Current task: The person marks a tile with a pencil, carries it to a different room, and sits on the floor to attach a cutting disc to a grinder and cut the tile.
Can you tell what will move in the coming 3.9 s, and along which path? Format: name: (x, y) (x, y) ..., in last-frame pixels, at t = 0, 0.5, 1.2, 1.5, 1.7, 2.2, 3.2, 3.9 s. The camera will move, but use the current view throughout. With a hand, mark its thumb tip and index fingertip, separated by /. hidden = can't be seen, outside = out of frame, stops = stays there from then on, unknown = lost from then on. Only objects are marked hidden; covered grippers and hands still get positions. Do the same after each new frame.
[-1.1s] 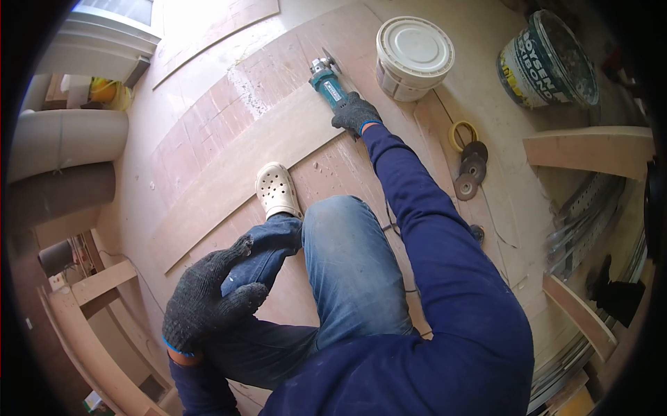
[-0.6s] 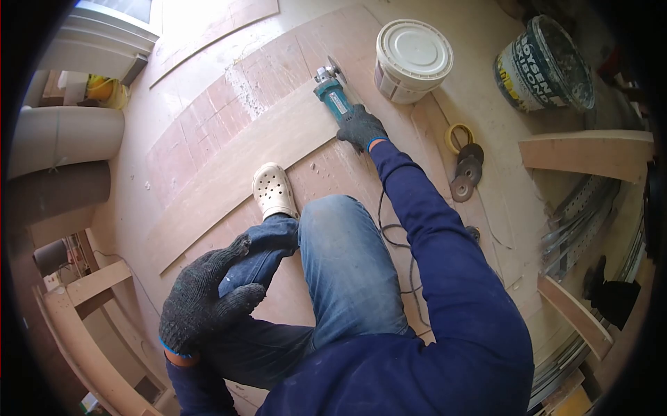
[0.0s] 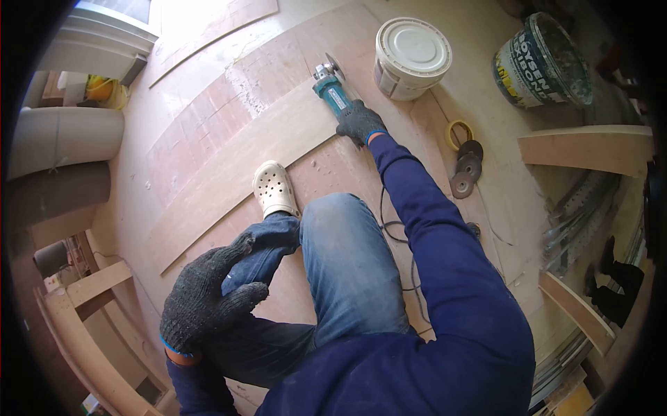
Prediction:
teal angle grinder: (333, 95) (336, 96) (340, 101) (342, 103) (337, 97) (334, 94) (342, 104) (343, 107)
left hand: (264, 294)/(247, 243) (262, 292)/(247, 237) (270, 294)/(253, 235) (272, 294)/(258, 234) (272, 295)/(256, 238) (281, 298)/(265, 237) (278, 296)/(263, 234) (278, 296)/(260, 233)
right hand: (344, 130)/(359, 112) (346, 133)/(360, 113) (350, 136)/(363, 117) (353, 139)/(367, 119) (348, 134)/(361, 113) (345, 131)/(359, 112) (354, 143)/(367, 121) (354, 146)/(369, 123)

